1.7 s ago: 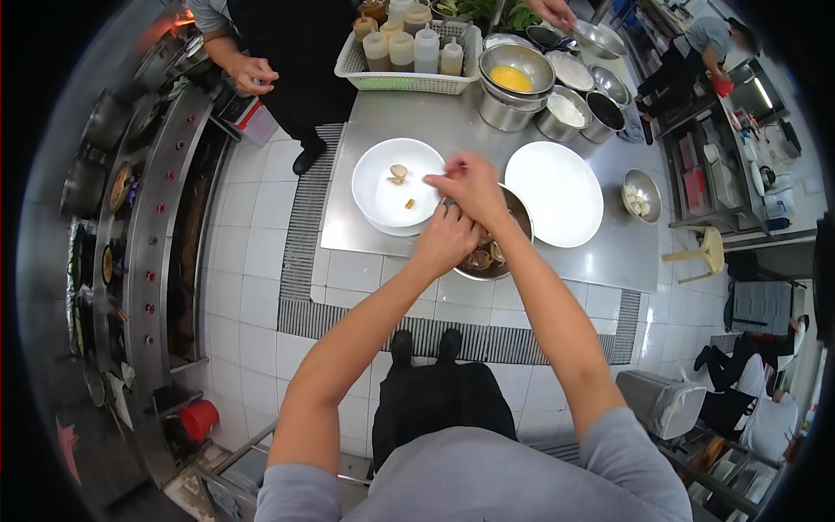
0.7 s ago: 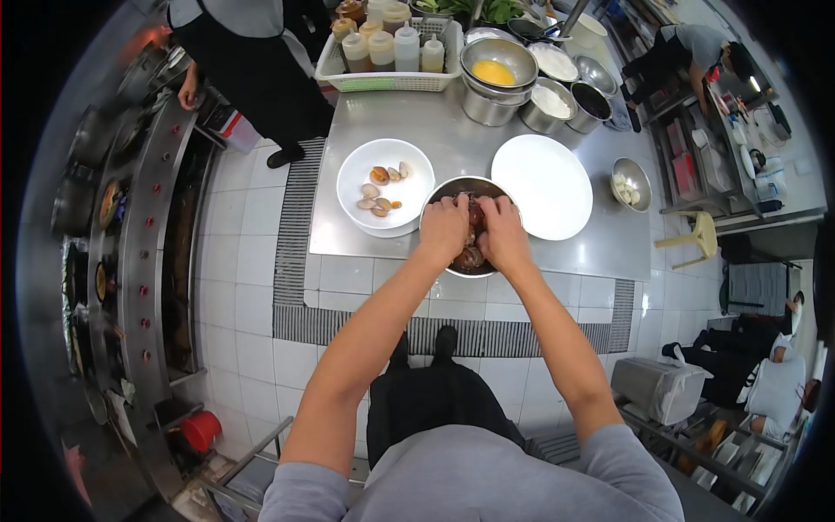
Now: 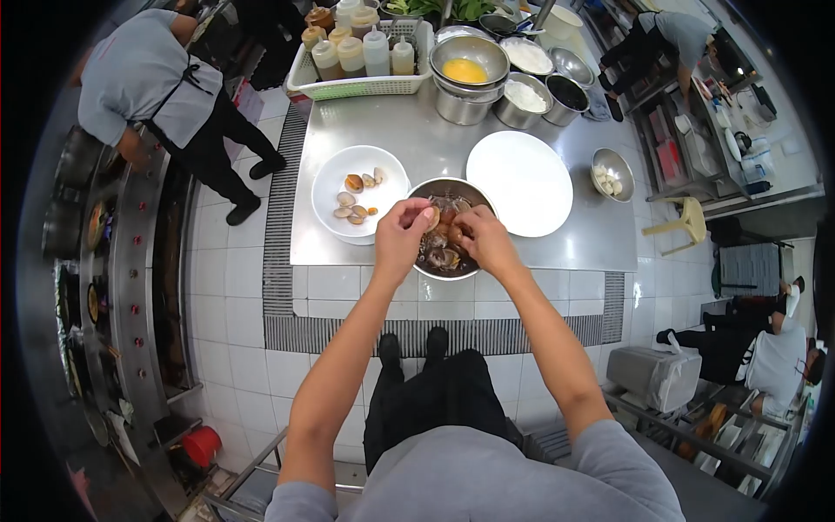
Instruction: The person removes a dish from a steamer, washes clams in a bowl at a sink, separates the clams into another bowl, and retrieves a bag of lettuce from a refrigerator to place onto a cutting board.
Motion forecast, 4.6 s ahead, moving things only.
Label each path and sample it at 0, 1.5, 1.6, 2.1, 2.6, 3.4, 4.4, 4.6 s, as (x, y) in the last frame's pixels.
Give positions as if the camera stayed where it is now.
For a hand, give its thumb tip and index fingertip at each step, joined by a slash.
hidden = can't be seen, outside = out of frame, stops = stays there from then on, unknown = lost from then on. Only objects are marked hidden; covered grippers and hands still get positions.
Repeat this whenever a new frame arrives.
pile of clams: (445, 232) (448, 232) (453, 231) (454, 234) (434, 224) (348, 186) (452, 222) (458, 228)
left hand: (431, 210)/(429, 205) (434, 220)/(433, 211) (435, 224)/(434, 215) (444, 229)/(449, 218) (389, 190)/(371, 179) (345, 200)/(340, 190) (438, 208)/(442, 192) (448, 211)/(458, 196)
right hand: (463, 236)/(460, 219) (461, 231)/(464, 208) (466, 228)/(471, 207) (490, 215)/(483, 200) (454, 208)/(442, 191) (372, 158)/(364, 154) (472, 219)/(467, 200) (479, 223)/(476, 213)

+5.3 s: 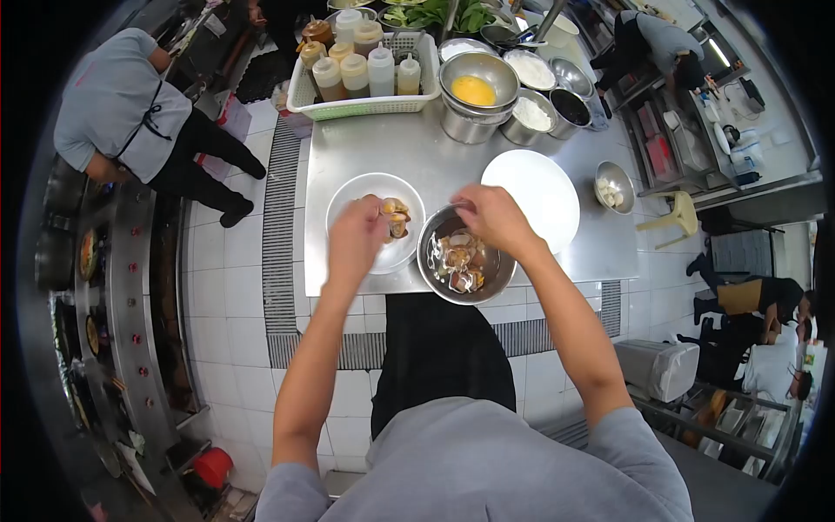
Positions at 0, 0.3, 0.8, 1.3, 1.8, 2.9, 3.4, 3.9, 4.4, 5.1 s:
pile of clams: (459, 261) (466, 258) (476, 242) (381, 216) (390, 222) (379, 227) (382, 224) (388, 233) (378, 217) (378, 217)
left hand: (387, 215)/(382, 201) (458, 258)/(451, 247) (459, 261)/(466, 242) (371, 223)/(360, 210) (388, 194)/(382, 183) (352, 209)/(348, 206) (365, 204)/(360, 197) (389, 202)/(381, 201) (436, 222)/(436, 215) (461, 246)/(464, 235)
right hand: (462, 212)/(457, 200) (467, 238)/(475, 226) (488, 239)/(487, 228) (458, 210)/(459, 199) (449, 206)/(452, 199) (385, 195)/(389, 195) (398, 177)/(407, 176) (429, 179)/(440, 173) (463, 224)/(465, 219) (487, 242)/(485, 238)

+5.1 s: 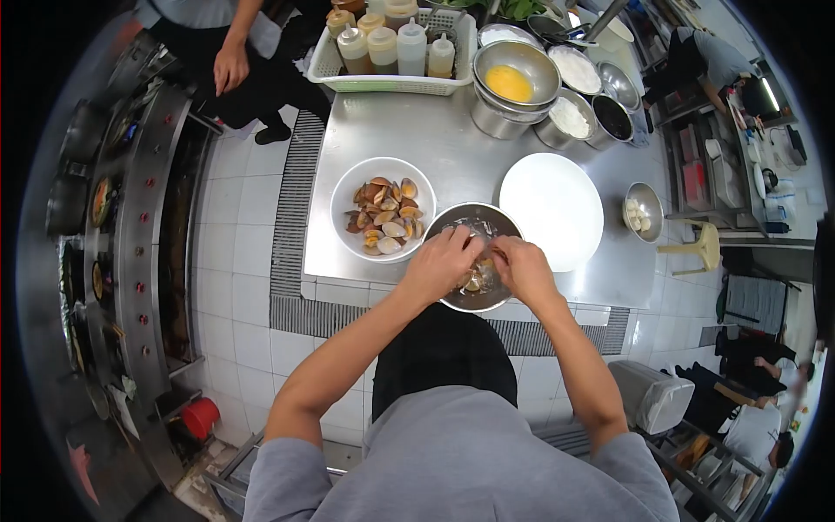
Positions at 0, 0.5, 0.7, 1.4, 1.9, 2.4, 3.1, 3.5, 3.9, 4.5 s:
left hand: (467, 252)/(473, 241) (359, 204)/(348, 201) (357, 193)/(347, 192) (384, 165)/(378, 156) (459, 244)/(459, 240) (461, 251)/(469, 245) (370, 204)/(361, 192) (380, 190)/(371, 183) (401, 193)/(395, 180) (466, 259)/(468, 252)
right hand: (497, 252)/(495, 246) (396, 237)/(390, 212) (390, 240)/(385, 223) (515, 263)/(516, 251) (483, 253)/(481, 246) (491, 259)/(489, 249) (413, 198)/(404, 170) (418, 185)/(407, 172) (488, 266)/(483, 254) (496, 253)/(490, 244)

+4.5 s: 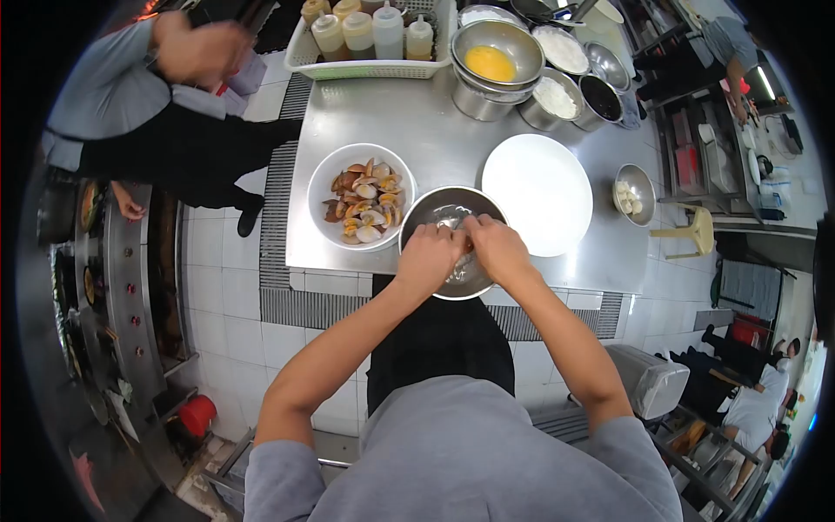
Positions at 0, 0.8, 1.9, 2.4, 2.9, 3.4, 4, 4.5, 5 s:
steel mixing bowl: (454, 243) (454, 243) (454, 243) (468, 270) (530, 390) outside outside outside outside
white bowl: (361, 196) (361, 196) (361, 196) (355, 188) (352, 173) stops
pile of clams: (364, 201) (364, 201) (364, 201) (357, 193) (349, 177) stops
left hand: (448, 245)/(450, 238) (372, 219)/(369, 219) (327, 249)/(322, 247) (330, 226)/(332, 224) (494, 230)/(479, 224) (448, 221)/(444, 203) (496, 387)/(486, 374) (479, 311)/(469, 305) (426, 214)/(428, 214)
right hand: (479, 237)/(473, 228) (381, 217)/(379, 204) (509, 250)/(518, 248) (492, 303)/(484, 298) (523, 418)/(521, 411) outside outside outside outside

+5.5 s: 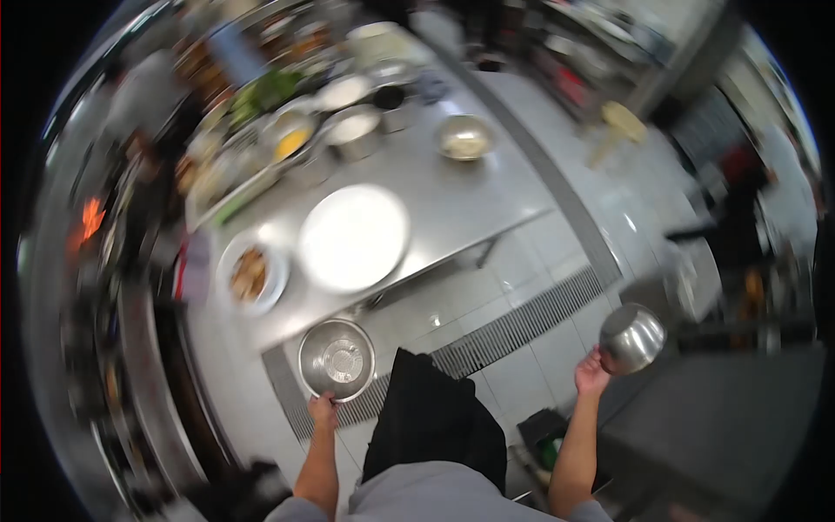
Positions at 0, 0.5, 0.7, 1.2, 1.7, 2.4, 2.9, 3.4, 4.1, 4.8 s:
steel mixing bowl: (631, 339) (587, 317) (565, 338) (396, 379) outside hidden hidden hidden hidden hidden
steel colander: (337, 360) outside outside outside outside outside hidden hidden hidden hidden
left hand: (332, 390)/(325, 385) outside outside outside outside unknown
right hand: (607, 349)/(598, 344) (588, 335)/(582, 338) (573, 350)/(568, 354) (423, 386)/(426, 377) outside (401, 372)/(402, 372) (546, 420)/(547, 402) (599, 411)/(604, 401) (614, 374)/(616, 371) (664, 186)/(664, 186)

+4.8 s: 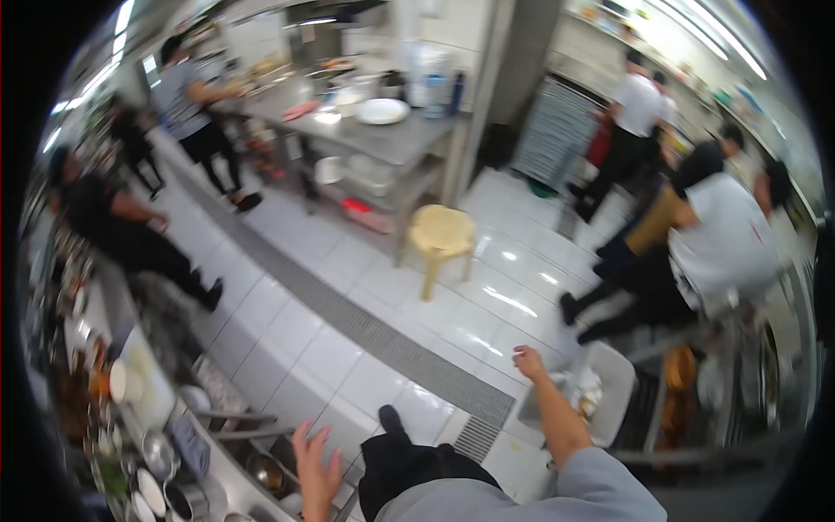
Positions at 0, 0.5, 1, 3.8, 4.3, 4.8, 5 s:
left hand: (339, 449)/(330, 428) (297, 295)/(296, 277) (282, 395)/(279, 399) (140, 207)/(140, 211) (129, 165)/(129, 166) unknown
right hand: (512, 357)/(514, 350) (492, 382)/(492, 383) (442, 298)/(441, 299) (161, 151)/(161, 152) (179, 153)/(180, 153) unknown

